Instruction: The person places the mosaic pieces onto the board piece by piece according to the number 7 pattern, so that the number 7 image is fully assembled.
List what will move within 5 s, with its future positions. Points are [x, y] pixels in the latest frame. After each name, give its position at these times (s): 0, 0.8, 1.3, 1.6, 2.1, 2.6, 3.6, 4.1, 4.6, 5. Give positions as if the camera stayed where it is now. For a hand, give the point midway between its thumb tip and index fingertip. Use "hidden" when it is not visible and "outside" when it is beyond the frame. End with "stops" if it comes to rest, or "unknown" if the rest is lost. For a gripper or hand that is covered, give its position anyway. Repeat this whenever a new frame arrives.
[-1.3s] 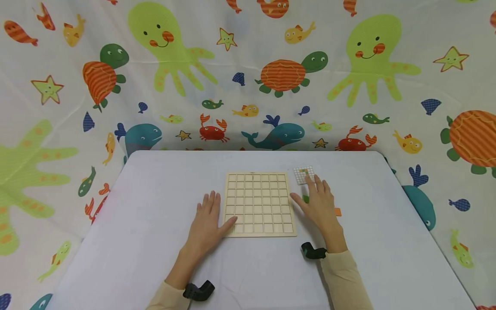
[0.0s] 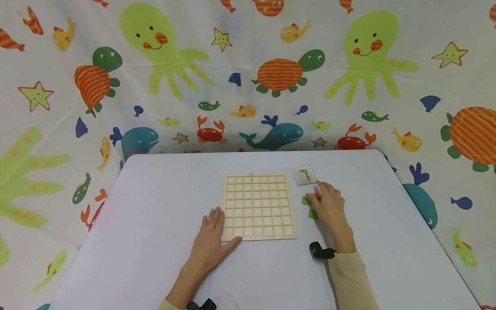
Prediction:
orange square mosaic tile: [312, 197] [313, 196] [314, 197] [314, 197] [314, 196] [313, 196] [308, 192] [300, 190] [289, 186] [281, 185]
right hand: [309, 188] [310, 196] [311, 198] [312, 198] [311, 197] [311, 195] [306, 192] [299, 190] [288, 187] [278, 185]

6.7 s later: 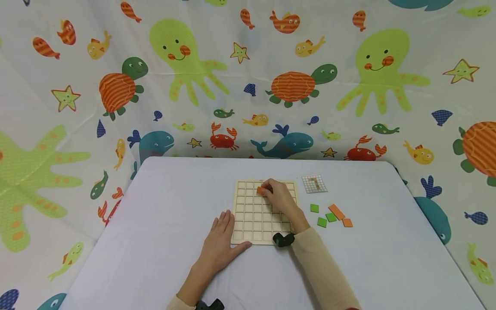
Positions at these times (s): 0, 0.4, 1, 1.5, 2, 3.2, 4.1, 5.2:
right hand: [257, 190] [255, 190] [254, 192] [254, 192] [255, 192] [260, 193] [269, 195] [285, 195]

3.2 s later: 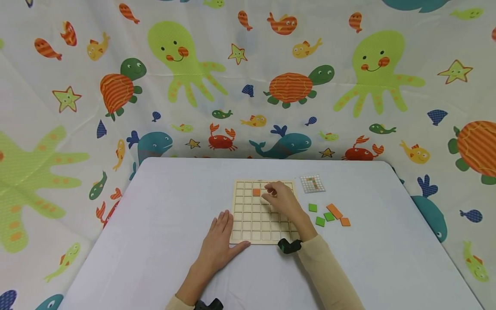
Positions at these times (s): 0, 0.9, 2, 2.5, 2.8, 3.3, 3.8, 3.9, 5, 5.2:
right hand: [259, 193] [267, 195] [283, 194] [290, 194] [294, 194] [301, 195] [305, 200] [305, 201] [306, 208] [306, 207]

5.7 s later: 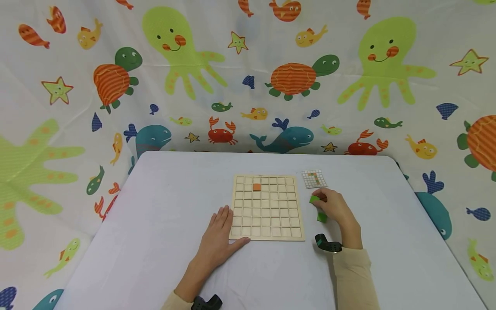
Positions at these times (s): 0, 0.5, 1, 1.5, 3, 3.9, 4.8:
green square mosaic tile: [314, 200] [312, 197] [307, 193] [300, 190] [276, 183] [265, 184] [263, 184]
right hand: [310, 200] [310, 197] [306, 194] [299, 192] [274, 183] [263, 183] [260, 184]

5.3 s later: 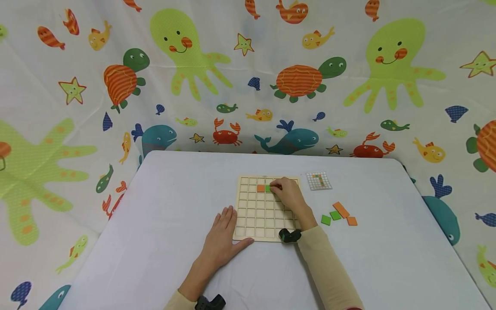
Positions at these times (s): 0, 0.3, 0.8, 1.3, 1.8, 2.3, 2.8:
right hand: [265, 188] [266, 187] [269, 188] [272, 187] [278, 187] [286, 188] [295, 189]

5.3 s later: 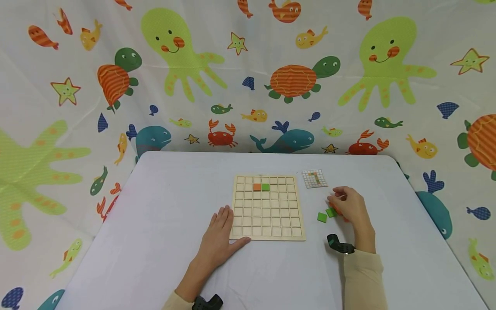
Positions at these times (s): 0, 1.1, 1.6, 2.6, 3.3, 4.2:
orange square mosaic tile: hidden [333, 203] [333, 203] [333, 197] [326, 192] [314, 188]
right hand: [328, 194] [329, 204] [328, 202] [328, 196] [323, 191] [312, 189]

